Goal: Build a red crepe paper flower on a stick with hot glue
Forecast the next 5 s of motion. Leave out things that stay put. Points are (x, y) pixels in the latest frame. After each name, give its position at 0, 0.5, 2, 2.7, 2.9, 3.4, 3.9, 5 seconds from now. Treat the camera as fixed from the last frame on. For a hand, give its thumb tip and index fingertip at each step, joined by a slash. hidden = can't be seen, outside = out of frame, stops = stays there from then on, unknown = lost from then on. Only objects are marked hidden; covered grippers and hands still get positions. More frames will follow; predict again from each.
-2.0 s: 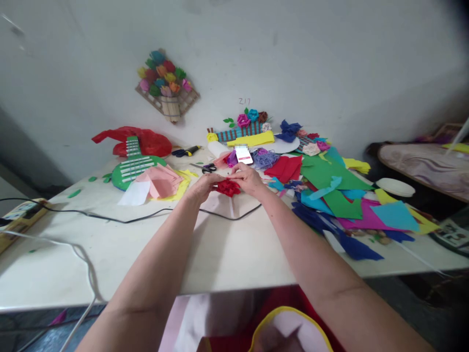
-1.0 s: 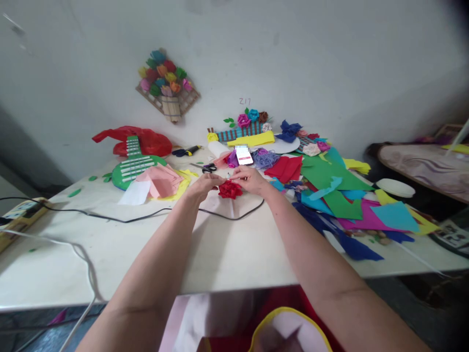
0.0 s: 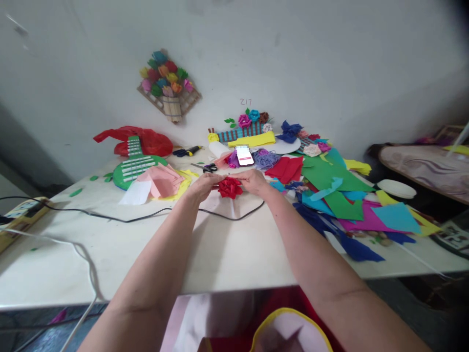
left hand: (229, 177)/(226, 182) (227, 178)/(225, 181) (223, 174)/(222, 178) (220, 170)/(219, 175) (219, 170)/(219, 175) (214, 179)/(217, 175) (221, 179)/(220, 177) (223, 178)/(220, 176)

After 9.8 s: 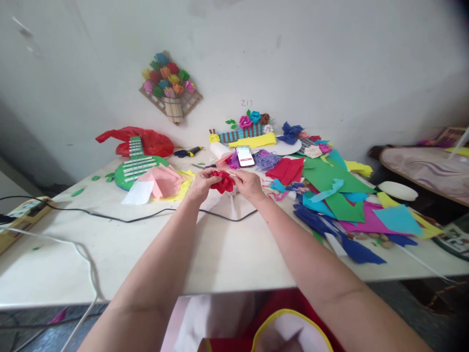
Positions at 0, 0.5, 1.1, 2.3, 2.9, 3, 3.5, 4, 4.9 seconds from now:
thin pale stick: hidden (228, 171) (233, 169) (237, 167) (238, 167) (237, 167) (238, 166) (241, 164) hidden
right hand: (233, 176)/(226, 173) (234, 175)/(228, 174) (240, 174)/(236, 170) (242, 174)/(234, 173) (241, 170)/(244, 181) (241, 171)/(243, 180) (241, 171)/(241, 178) (243, 165)/(242, 175) (234, 177)/(235, 184)

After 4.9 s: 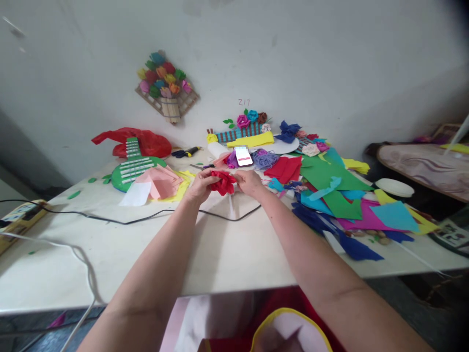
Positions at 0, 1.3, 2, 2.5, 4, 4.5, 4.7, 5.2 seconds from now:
red crepe paper flower: (223, 183) (220, 183) (219, 184) (218, 183) (215, 174) stops
white hot glue gun: (236, 191) (236, 191) (236, 191) (236, 191) (238, 183) (253, 161) (251, 164) (249, 167)
right hand: (232, 177)/(233, 183) (233, 170)/(235, 176) (227, 180)/(230, 184) (237, 173)/(241, 180) (244, 187)/(243, 181) (246, 172)/(250, 174) (245, 175)/(249, 176) (244, 179)/(250, 180)

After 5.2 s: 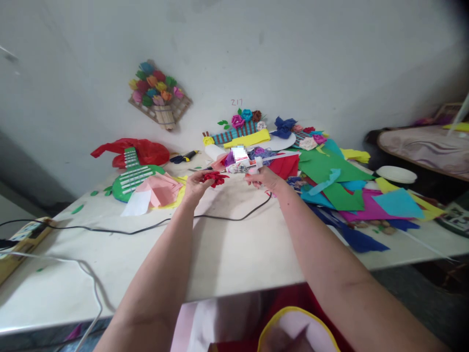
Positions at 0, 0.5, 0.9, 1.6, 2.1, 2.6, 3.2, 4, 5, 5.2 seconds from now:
red crepe paper flower: (214, 179) (216, 179) (216, 180) (218, 179) (218, 179) (219, 181) (222, 183) stops
white hot glue gun: (245, 167) (244, 169) (243, 169) (243, 168) (244, 168) (248, 158) stops
right hand: (242, 179)/(248, 180) (243, 181)/(248, 181) (240, 180)/(247, 181) (239, 179)/(249, 179) (241, 180)/(248, 179) (242, 173)/(243, 174) (236, 168)/(233, 172) (234, 170)/(230, 173) (237, 167)/(237, 168) (235, 168)/(235, 169)

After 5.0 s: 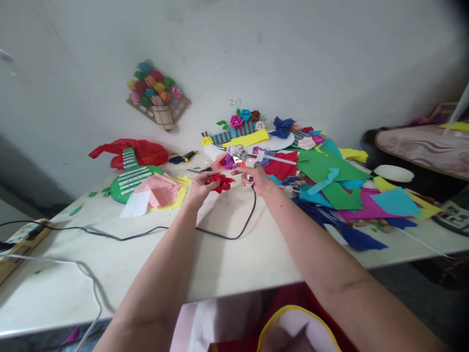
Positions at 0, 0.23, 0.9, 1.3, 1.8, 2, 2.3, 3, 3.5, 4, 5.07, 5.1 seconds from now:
red crepe paper flower: (221, 183) (222, 183) (224, 182) (224, 183) (216, 179) (211, 175) (205, 174) (214, 175) (216, 176) (219, 176) (225, 183) (225, 183)
white hot glue gun: (247, 157) (244, 157) (243, 157) (243, 157) (248, 159) (245, 161) (238, 174) (230, 184) (226, 189) (226, 189) hidden hidden
left hand: (221, 183)/(219, 174) (222, 183)/(220, 174) (223, 183)/(221, 175) (223, 184)/(222, 176) (214, 177)/(210, 168) (207, 173)/(201, 164) (200, 172)/(193, 163) (208, 174)/(204, 165) (210, 175)/(207, 165) (214, 176)/(212, 167) (222, 188)/(222, 173) (222, 188)/(222, 174)
right hand: (236, 167)/(236, 168) (234, 168)/(234, 169) (234, 169)/(231, 170) (234, 169)/(232, 170) (238, 167)/(241, 168) (240, 173)/(242, 171) (245, 181)/(238, 171) (241, 190)/(232, 179) (228, 181)/(224, 183) (225, 178)/(228, 181) (230, 177)/(235, 183) (229, 177)/(234, 183)

